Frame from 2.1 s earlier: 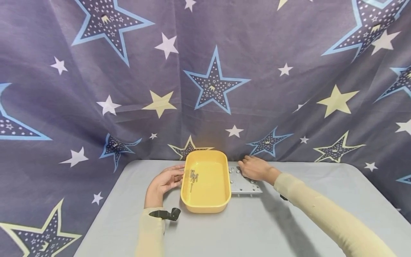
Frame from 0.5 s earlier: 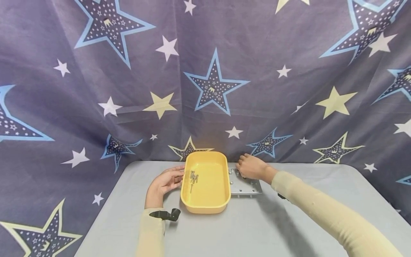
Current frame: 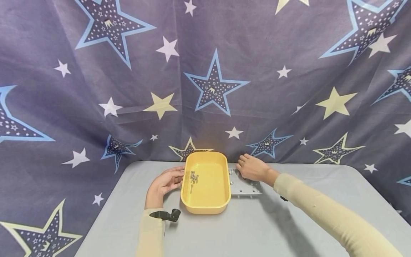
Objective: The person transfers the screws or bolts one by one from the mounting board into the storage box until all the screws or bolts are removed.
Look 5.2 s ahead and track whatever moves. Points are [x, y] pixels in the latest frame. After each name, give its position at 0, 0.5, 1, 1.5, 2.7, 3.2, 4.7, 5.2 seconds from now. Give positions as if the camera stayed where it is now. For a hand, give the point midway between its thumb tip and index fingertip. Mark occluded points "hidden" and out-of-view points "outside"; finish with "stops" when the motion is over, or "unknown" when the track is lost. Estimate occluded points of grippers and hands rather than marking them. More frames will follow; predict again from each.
small silver bolt: hidden hidden hidden hidden hidden hidden [201, 169] [199, 179]
right hand: [235, 168] [235, 167] [234, 168] [235, 167] [223, 153] [217, 149] [199, 168] [199, 178]

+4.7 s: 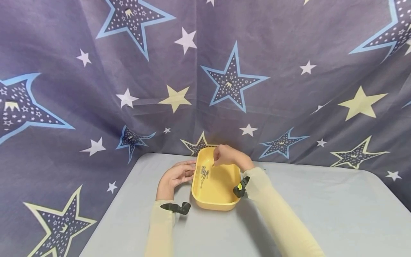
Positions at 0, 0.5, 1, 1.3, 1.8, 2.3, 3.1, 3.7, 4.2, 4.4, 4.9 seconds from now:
small silver bolt: [213, 165] [210, 175] [209, 180] [209, 180] hidden hidden hidden hidden hidden [211, 175] [211, 175]
right hand: [211, 164] [210, 174] [212, 174] [212, 173] [212, 174] [212, 172] [212, 174] [211, 174] [210, 172] [211, 167] [226, 155]

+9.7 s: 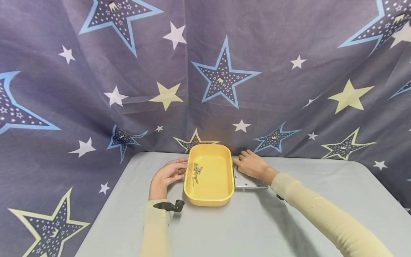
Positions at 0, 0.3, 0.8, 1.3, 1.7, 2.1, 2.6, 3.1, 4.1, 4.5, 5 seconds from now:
right hand: [232, 164] [232, 164] [231, 163] [232, 163] [233, 163] [234, 162] [234, 163] [235, 163] [237, 160] [240, 158] [241, 158]

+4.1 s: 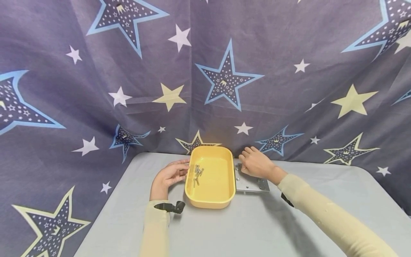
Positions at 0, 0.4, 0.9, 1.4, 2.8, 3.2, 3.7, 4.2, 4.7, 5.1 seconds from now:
small silver bolt: hidden hidden hidden hidden [214, 152] [212, 158] [208, 163] [205, 169] hidden hidden
right hand: [239, 162] [242, 161] [243, 160] [235, 155] [215, 150] [213, 153] [209, 157] [204, 163] [204, 169] [205, 169]

